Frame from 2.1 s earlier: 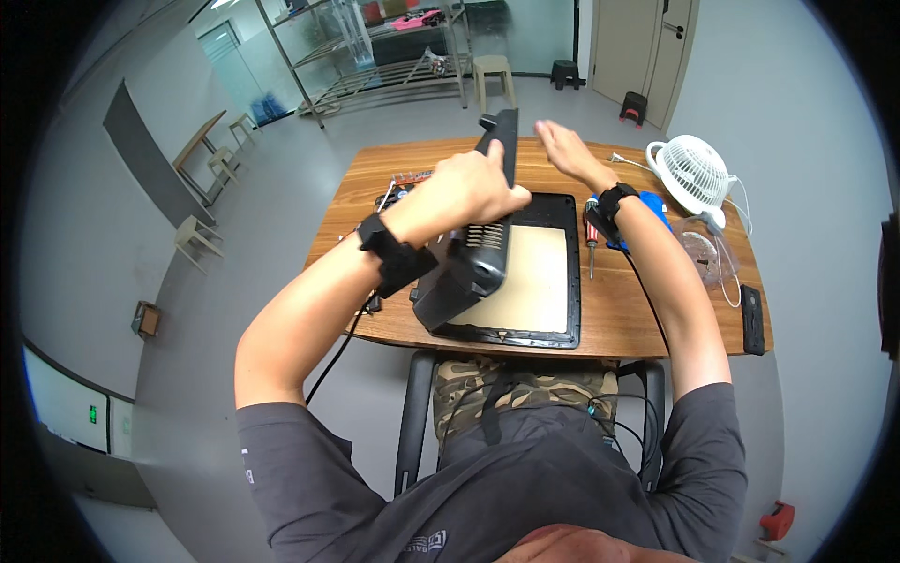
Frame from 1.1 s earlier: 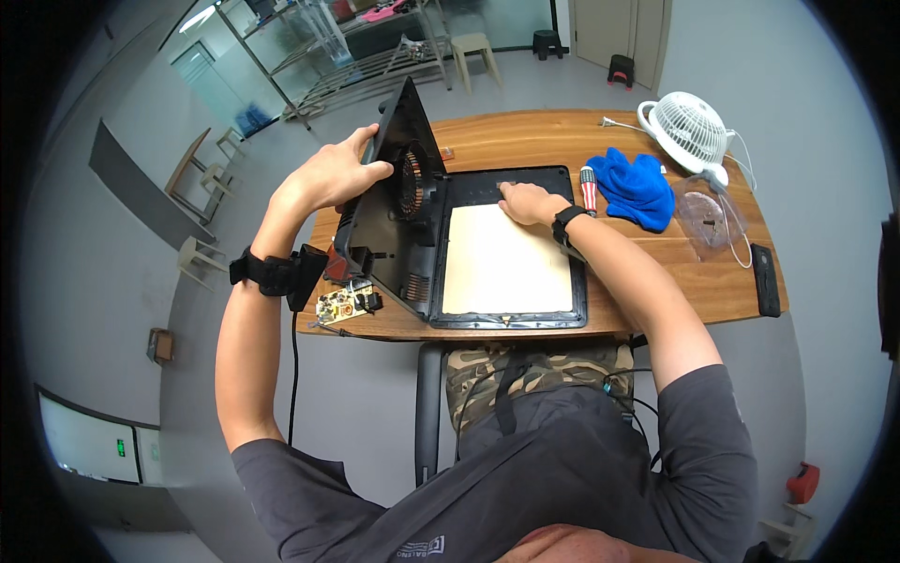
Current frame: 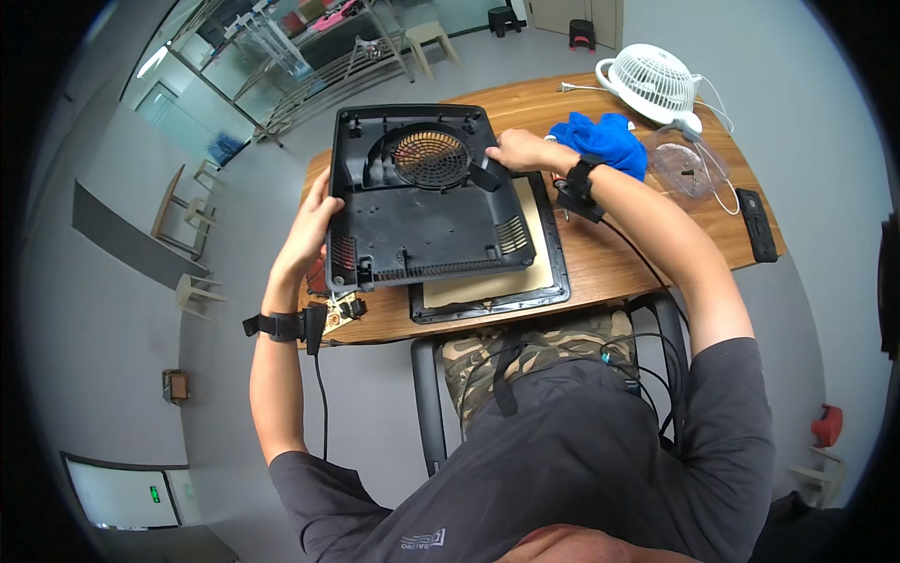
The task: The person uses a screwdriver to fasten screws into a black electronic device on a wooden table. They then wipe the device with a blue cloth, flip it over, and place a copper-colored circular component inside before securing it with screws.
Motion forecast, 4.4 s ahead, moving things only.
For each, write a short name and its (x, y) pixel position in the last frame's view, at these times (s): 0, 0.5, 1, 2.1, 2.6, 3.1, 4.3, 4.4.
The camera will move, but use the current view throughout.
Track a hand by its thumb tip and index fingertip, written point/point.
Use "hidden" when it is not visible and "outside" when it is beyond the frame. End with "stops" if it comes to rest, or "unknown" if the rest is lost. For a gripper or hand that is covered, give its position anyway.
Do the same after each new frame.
black plastic cooker base housing: (422, 197) (483, 227) (483, 232) (482, 233) (487, 227) (490, 223) (483, 230) (483, 231)
left hand: (338, 200)/(339, 168) (412, 250)/(401, 222) (416, 256)/(399, 237) (419, 249)/(398, 232) (421, 244)/(401, 226) (429, 245)/(404, 225) (416, 234)/(397, 219) (385, 245)/(373, 233)
right hand: (484, 154)/(503, 156) (535, 174)/(554, 177) (539, 180)/(556, 188) (541, 176)/(563, 184) (541, 171)/(564, 179) (546, 169)/(570, 176) (498, 153)/(530, 142) (450, 174)/(478, 155)

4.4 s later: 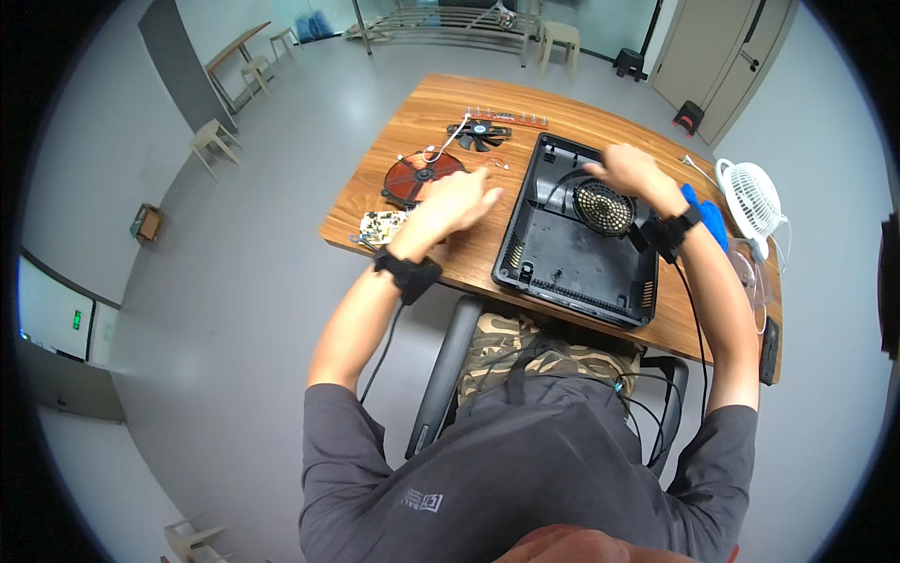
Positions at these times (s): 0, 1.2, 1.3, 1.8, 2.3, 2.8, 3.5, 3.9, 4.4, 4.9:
round copper induction coil: (422, 175) (421, 177) (421, 179) (418, 184) (424, 166) (566, 141) (602, 184) stops
yellow circuit board with heat sink: (387, 227) (411, 231) (411, 231) (405, 239) (420, 235) (555, 217) (587, 242) stops
left hand: (498, 192)/(485, 175) (402, 248)/(402, 220) (400, 247)/(399, 222) (392, 260)/(383, 231) (395, 259)/(386, 227) (519, 231)/(521, 192) (561, 252)/(564, 222) stops
right hand: (586, 170)/(612, 170) (405, 189)/(441, 153) (409, 188)/(447, 151) (411, 204)/(455, 155) (420, 171)/(472, 134) (570, 129)/(590, 137) (603, 170)/(609, 179) (605, 172)/(612, 182) (612, 172)/(614, 187) (610, 183)/(626, 172)

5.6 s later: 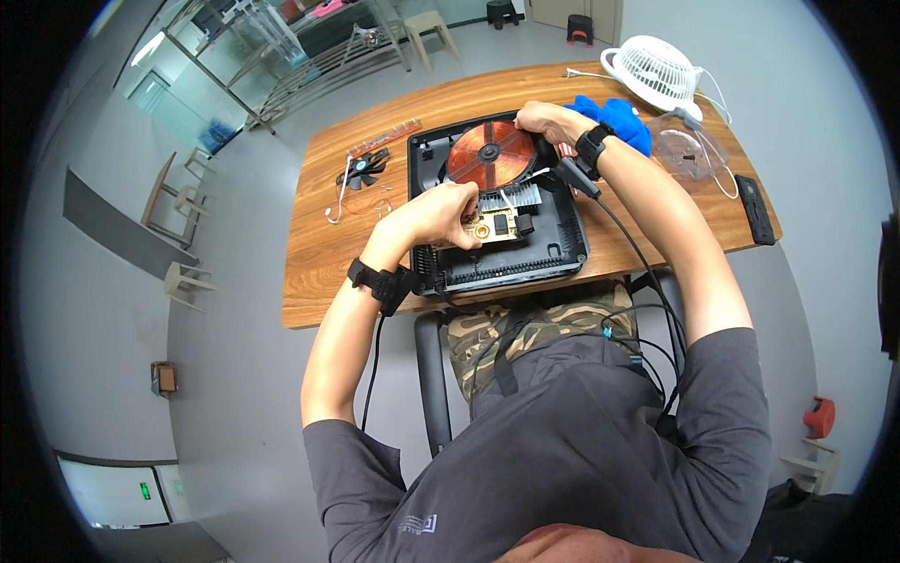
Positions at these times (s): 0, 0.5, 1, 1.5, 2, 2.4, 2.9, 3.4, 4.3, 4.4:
left hand: (475, 244)/(464, 212) (483, 246)/(474, 216) (483, 249)/(474, 220) (457, 228)/(457, 214) (431, 235)/(439, 223) (436, 234)/(441, 231) (438, 236)/(445, 229) (448, 234)/(450, 226) (440, 239)/(450, 228) (439, 238)/(449, 227)
right hand: (515, 126)/(513, 134) (517, 124)/(514, 131) (515, 131)/(514, 135) (509, 168)/(515, 163) (518, 212)/(536, 205) (517, 207)/(536, 202) (523, 212)/(542, 209) (514, 186)/(504, 141) (531, 202)/(482, 148) (531, 201)/(482, 148)

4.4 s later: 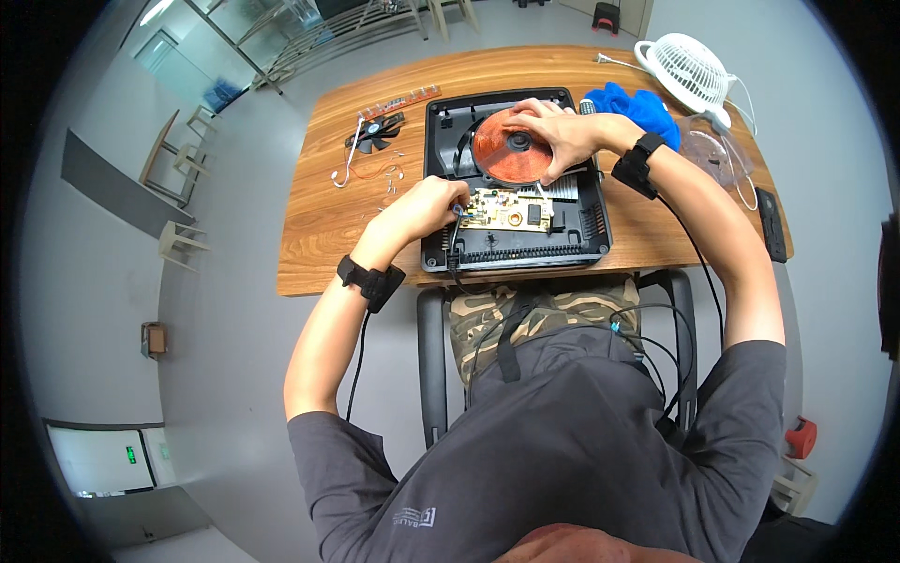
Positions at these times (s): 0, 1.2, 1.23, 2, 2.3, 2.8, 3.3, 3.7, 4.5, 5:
red and white handled screwdriver: (586, 107) (591, 128) (590, 128) (600, 83) (580, 56) (438, 77) (429, 102) (434, 113) (436, 114) (441, 113)
left hand: (452, 211)/(464, 201) (383, 164)/(379, 161) (385, 163)/(381, 160) (385, 161)/(384, 156) (397, 144)/(393, 141) (445, 173)/(444, 173) (455, 179)/(448, 174) (455, 179)/(450, 172) (452, 181)/(455, 156) (457, 183)/(458, 158)
right hand: (553, 183)/(506, 122) (579, 116)/(590, 115) (579, 117)/(590, 116) (583, 73)/(604, 76) (557, 40)/(574, 39) (413, 62)/(439, 47) (404, 94)/(430, 69) (407, 103)/(430, 79) (411, 100)/(436, 80) (416, 102)/(438, 80)

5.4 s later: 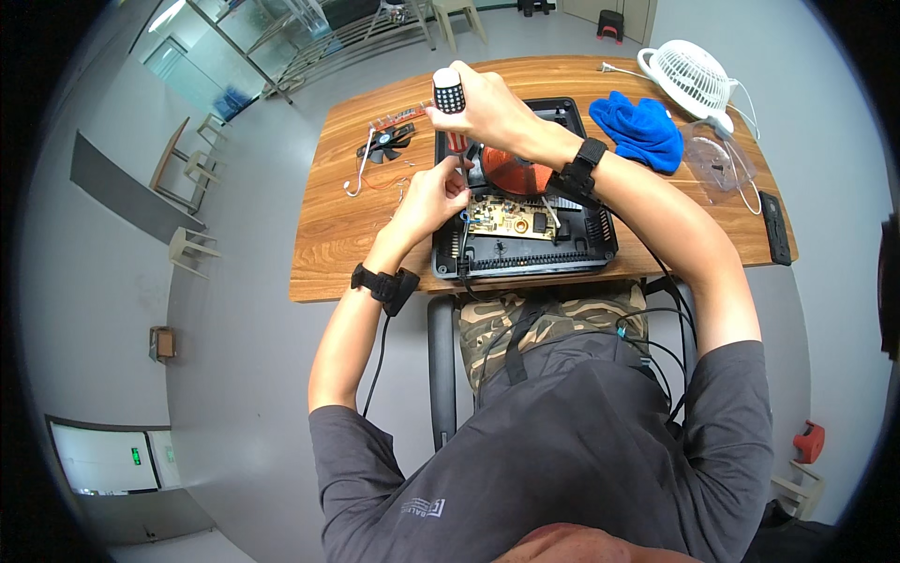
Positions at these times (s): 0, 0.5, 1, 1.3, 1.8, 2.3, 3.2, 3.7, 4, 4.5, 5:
red and white handled screwdriver: (454, 127) (458, 128) (460, 128) (463, 127) (469, 121) (476, 119) (479, 137) (458, 157) (460, 157) (464, 166) (473, 166)
left hand: (467, 192)/(469, 170) (468, 193)/(467, 170) (468, 192)/(468, 167) (469, 193)/(465, 165) (471, 190)/(462, 154) (458, 198)/(461, 164) (465, 243)/(477, 184) (462, 242)/(476, 187) stops
right hand: (428, 114)/(450, 93) (433, 112)/(453, 94) (435, 115)/(456, 91) (437, 113)/(463, 92) (445, 103)/(467, 88) (454, 101)/(478, 85) (461, 114)/(478, 96) (434, 145)/(441, 114) (432, 149)/(445, 115) (438, 157)/(452, 129) (449, 154)/(463, 129)

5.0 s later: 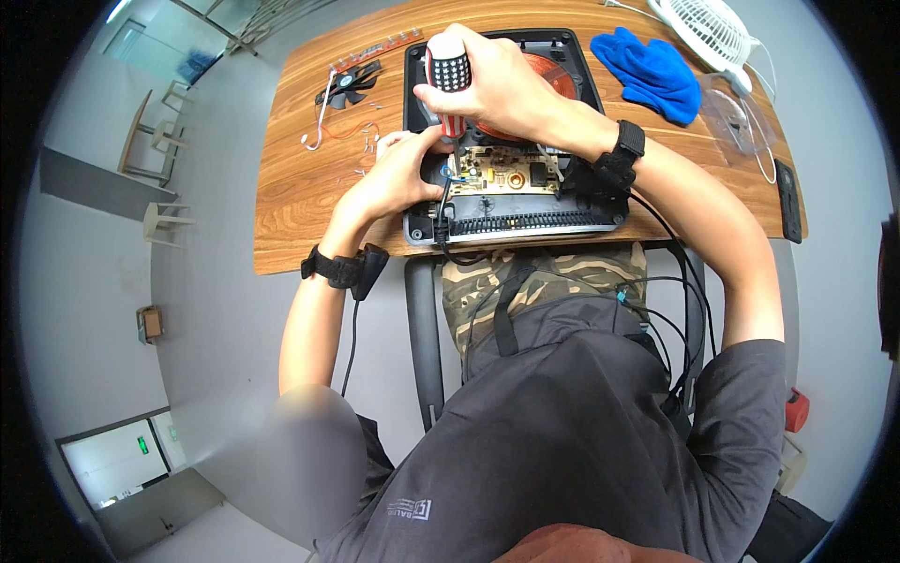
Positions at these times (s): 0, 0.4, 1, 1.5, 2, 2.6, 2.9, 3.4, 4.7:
red and white handled screwdriver: (451, 107) (452, 114) (410, 102) (399, 133) (400, 139) (409, 134) (413, 140) hidden hidden
left hand: (443, 194)/(452, 135) (442, 193)/(450, 139) (442, 194)/(456, 128) (444, 192)/(444, 159) (446, 197)/(443, 163) (442, 194)/(438, 157) (443, 192)/(444, 152) (442, 190)/(444, 153) (448, 205)/(448, 173)
right hand: (420, 94)/(438, 62) (421, 101)/(441, 72) (370, 90)/(391, 48) (369, 149)/(378, 100) (379, 158)/(385, 115) (392, 156)/(369, 103) (418, 150)/(378, 115) (426, 147)/(432, 135) (435, 150)/(442, 131)

